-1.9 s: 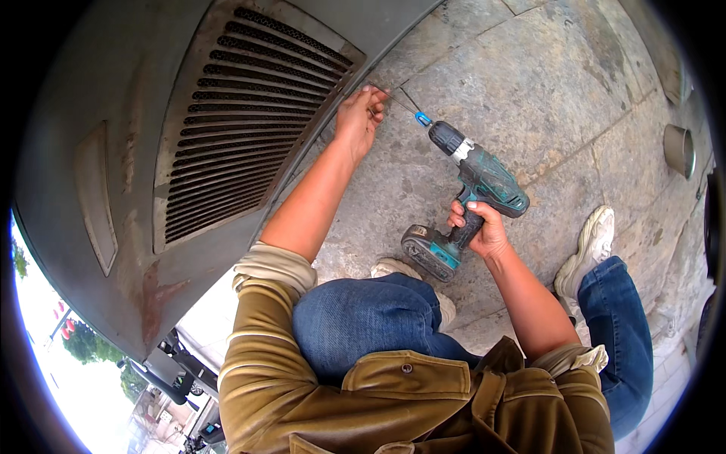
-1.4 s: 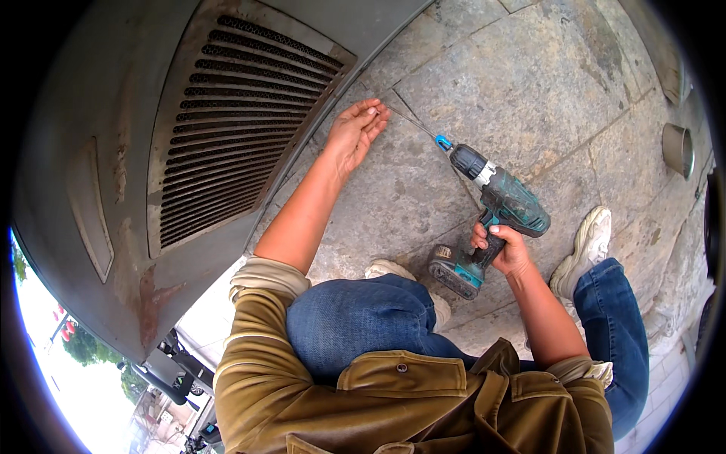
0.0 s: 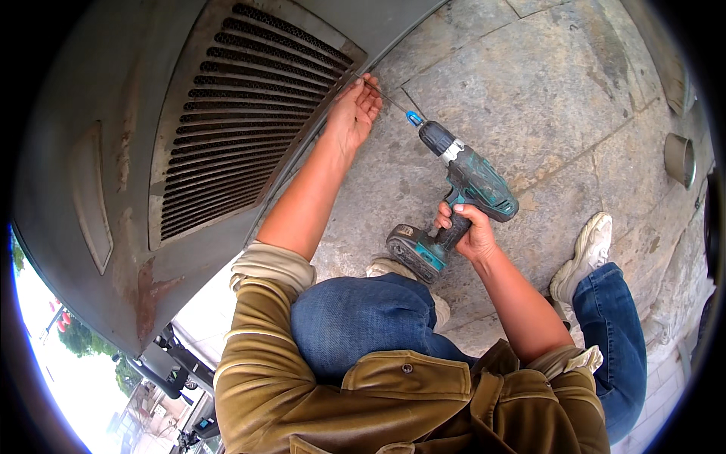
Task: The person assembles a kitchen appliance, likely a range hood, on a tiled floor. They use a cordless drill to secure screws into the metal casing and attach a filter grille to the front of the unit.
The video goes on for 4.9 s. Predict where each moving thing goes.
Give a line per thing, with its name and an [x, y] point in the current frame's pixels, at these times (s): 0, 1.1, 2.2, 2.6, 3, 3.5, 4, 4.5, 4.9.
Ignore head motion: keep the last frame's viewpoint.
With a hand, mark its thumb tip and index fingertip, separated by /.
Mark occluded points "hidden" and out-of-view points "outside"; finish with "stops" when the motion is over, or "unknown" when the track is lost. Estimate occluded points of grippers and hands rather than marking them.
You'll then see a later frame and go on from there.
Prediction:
teal cordless drill: [474, 182] [463, 175] [471, 173] [474, 172] [468, 171] [471, 165] [468, 173] stops
left hand: [361, 81]/[369, 78] [359, 76]/[363, 74] [361, 128]/[364, 125] [361, 129]/[364, 125] [358, 116]/[365, 115] [358, 75]/[363, 74] [359, 94]/[364, 97] [355, 135]/[355, 136] [353, 94]/[366, 97]
right hand: [459, 206]/[449, 211] [452, 198]/[437, 184] [455, 195]/[446, 183] [454, 195]/[446, 183] [457, 190]/[442, 178] [462, 188]/[447, 177] [454, 196]/[444, 185] unknown

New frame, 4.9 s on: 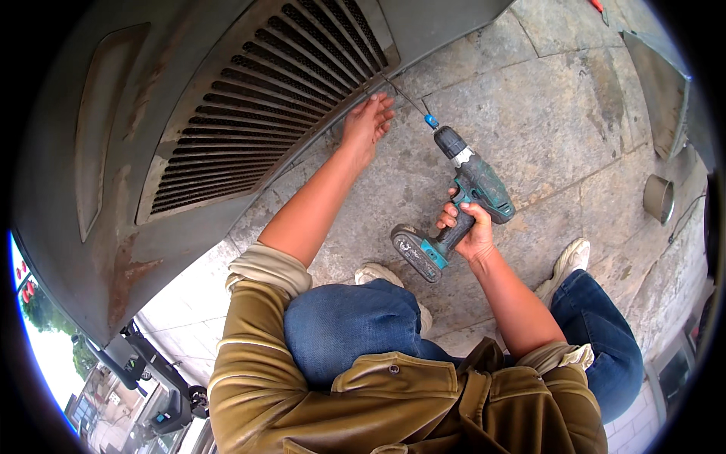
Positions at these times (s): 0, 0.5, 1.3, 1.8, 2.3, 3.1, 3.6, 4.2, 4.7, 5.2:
teal cordless drill: [479, 187] [485, 184] [509, 198] [511, 207] [512, 215] [496, 212] [483, 212] [421, 221] [414, 222] [366, 260]
small metal screw: hidden hidden hidden hidden hidden hidden hidden [284, 200] [286, 205] [276, 182]
left hand: [375, 96]/[386, 102] [380, 78]/[387, 80] [378, 75]/[388, 78] [373, 78]/[384, 79] [402, 98]/[391, 91] [376, 149]/[377, 135] [361, 152]/[359, 149] [278, 200]/[283, 196] [278, 205]/[282, 199] [272, 182]/[278, 181]
right hand: [465, 205]/[452, 191] [466, 205]/[455, 191] [486, 219]/[479, 201] [489, 229]/[481, 211] [491, 237]/[482, 218] [476, 243]/[467, 222] [466, 244]/[457, 222] [418, 260]/[416, 250] [411, 261]/[409, 251] [401, 258]/[365, 238]

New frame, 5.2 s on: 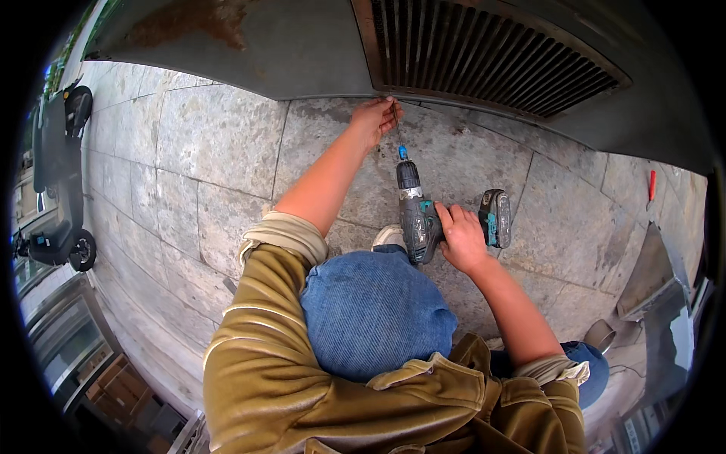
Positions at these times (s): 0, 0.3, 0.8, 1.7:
teal cordless drill: [421, 221] [410, 218] [401, 217] [391, 216]
left hand: [391, 98]/[393, 102] [395, 98]/[397, 101] [393, 95]/[394, 97] [393, 222]/[392, 207]
right hand: [449, 239]/[440, 203] [434, 240]/[428, 204] [424, 231]/[420, 201] [410, 234]/[409, 208]

